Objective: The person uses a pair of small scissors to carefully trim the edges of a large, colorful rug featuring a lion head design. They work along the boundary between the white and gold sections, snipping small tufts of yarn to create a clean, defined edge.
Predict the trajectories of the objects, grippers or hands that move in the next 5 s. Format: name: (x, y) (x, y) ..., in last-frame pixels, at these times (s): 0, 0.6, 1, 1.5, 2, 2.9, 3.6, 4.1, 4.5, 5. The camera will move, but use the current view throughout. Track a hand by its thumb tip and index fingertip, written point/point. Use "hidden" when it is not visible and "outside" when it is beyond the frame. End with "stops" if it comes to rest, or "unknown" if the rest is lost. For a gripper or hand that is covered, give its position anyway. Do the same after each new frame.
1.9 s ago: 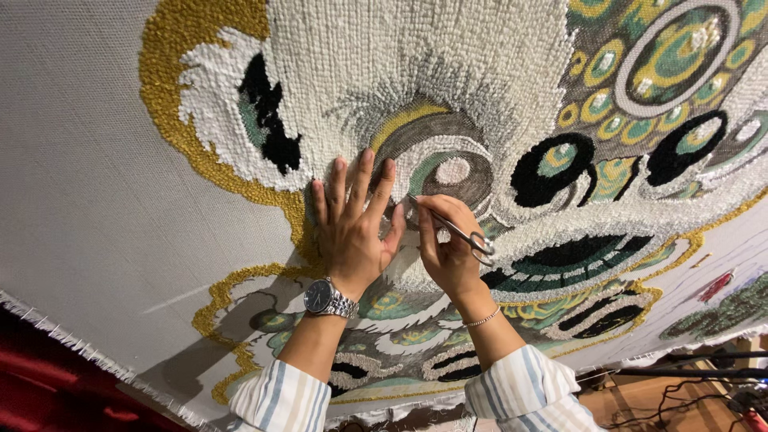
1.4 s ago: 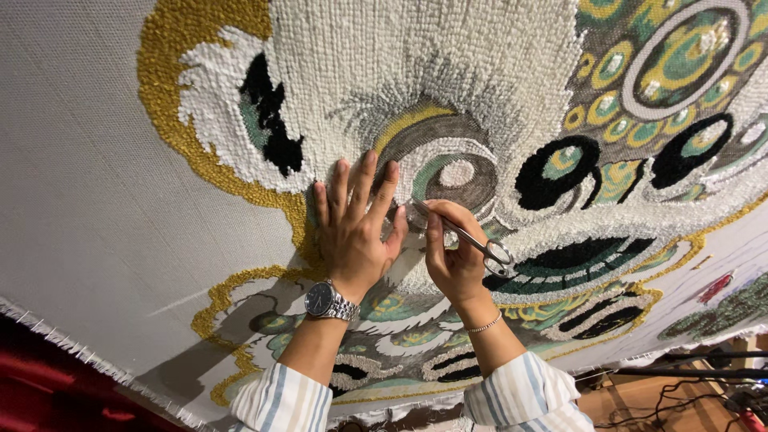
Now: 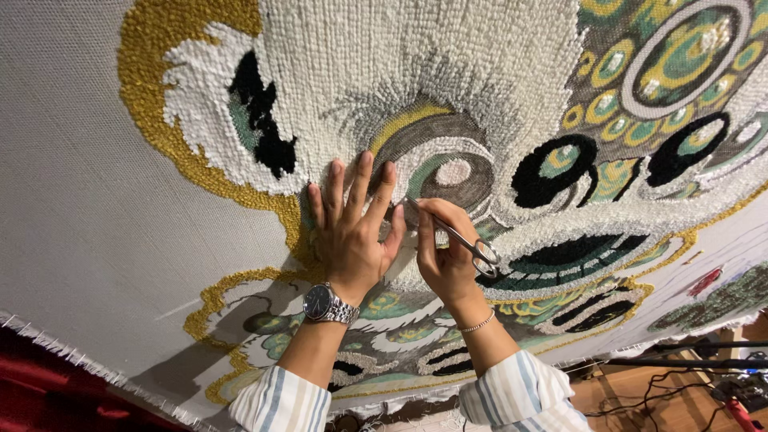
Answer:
small silver scissors: (457, 235) (465, 241) (466, 242) (451, 232) (468, 240) (435, 226) (438, 227) (434, 227) (439, 226) (440, 221)
left hand: (399, 209)/(392, 165) (398, 209)/(392, 166) (397, 210)/(388, 167) (394, 210)/(388, 168) (386, 213)/(387, 167) (384, 209)/(382, 167) (383, 203)/(383, 169) (383, 196)/(383, 170) stops
right hand: (422, 214)/(425, 203) (428, 217)/(432, 209) (429, 217)/(429, 207) (419, 214)/(422, 206) (430, 216)/(431, 207) (404, 211)/(408, 200) (406, 205)/(408, 195) stops

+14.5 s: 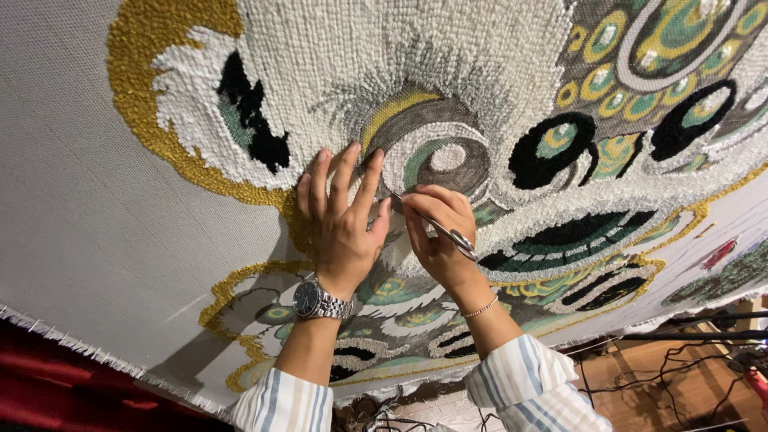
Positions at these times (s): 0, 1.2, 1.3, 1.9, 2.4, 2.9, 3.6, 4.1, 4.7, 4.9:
small silver scissors: (437, 227) (438, 225) (437, 225) (441, 229) (485, 242) (472, 238) (470, 235) (470, 234) (461, 231) (464, 231)
left hand: (388, 199)/(380, 154) (386, 197)/(379, 154) (386, 197)/(380, 154) (389, 199)/(380, 154) (399, 207)/(381, 159) (403, 206)/(382, 156) (418, 220)/(410, 179) (415, 218)/(409, 178) (413, 210)/(408, 177) (413, 211)/(408, 177)
right hand: (407, 205)/(408, 199) (407, 203)/(409, 199) (407, 203)/(407, 199) (409, 209)/(408, 201) (451, 222)/(452, 213) (440, 220)/(440, 210) (439, 219)/(437, 211) (440, 215)/(438, 207) (431, 213)/(430, 205) (432, 211)/(431, 203)

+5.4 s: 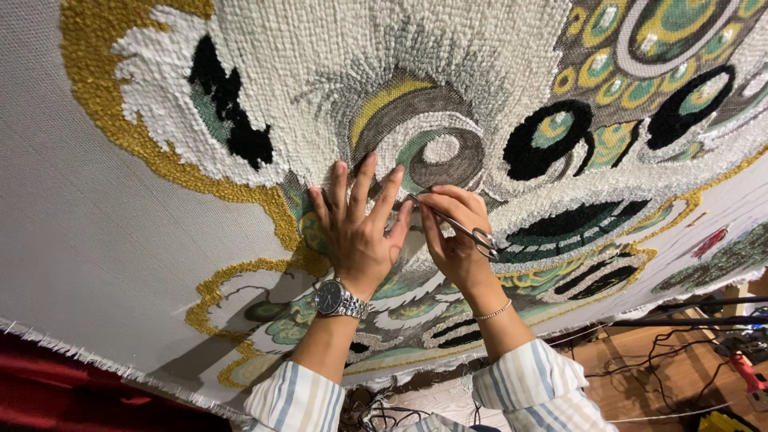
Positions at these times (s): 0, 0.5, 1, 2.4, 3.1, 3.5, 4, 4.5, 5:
small silver scissors: (457, 224) (461, 225) (464, 225) (524, 233) (545, 227) (546, 232) (528, 216) (518, 209) (522, 217)
left hand: (409, 206)/(401, 172) (412, 211)/(401, 173) (412, 217)/(401, 172) (413, 211)/(402, 174) (445, 229)/(445, 190) (458, 217)/(456, 173) (461, 205)/(461, 164) stops
right hand: (426, 208)/(424, 199) (429, 208)/(427, 198) (429, 208)/(427, 197) (495, 218)/(491, 211) (510, 217)/(506, 207) (516, 227)/(515, 215) (496, 207)/(495, 192) (486, 197)/(488, 183) (486, 201)/(489, 190)

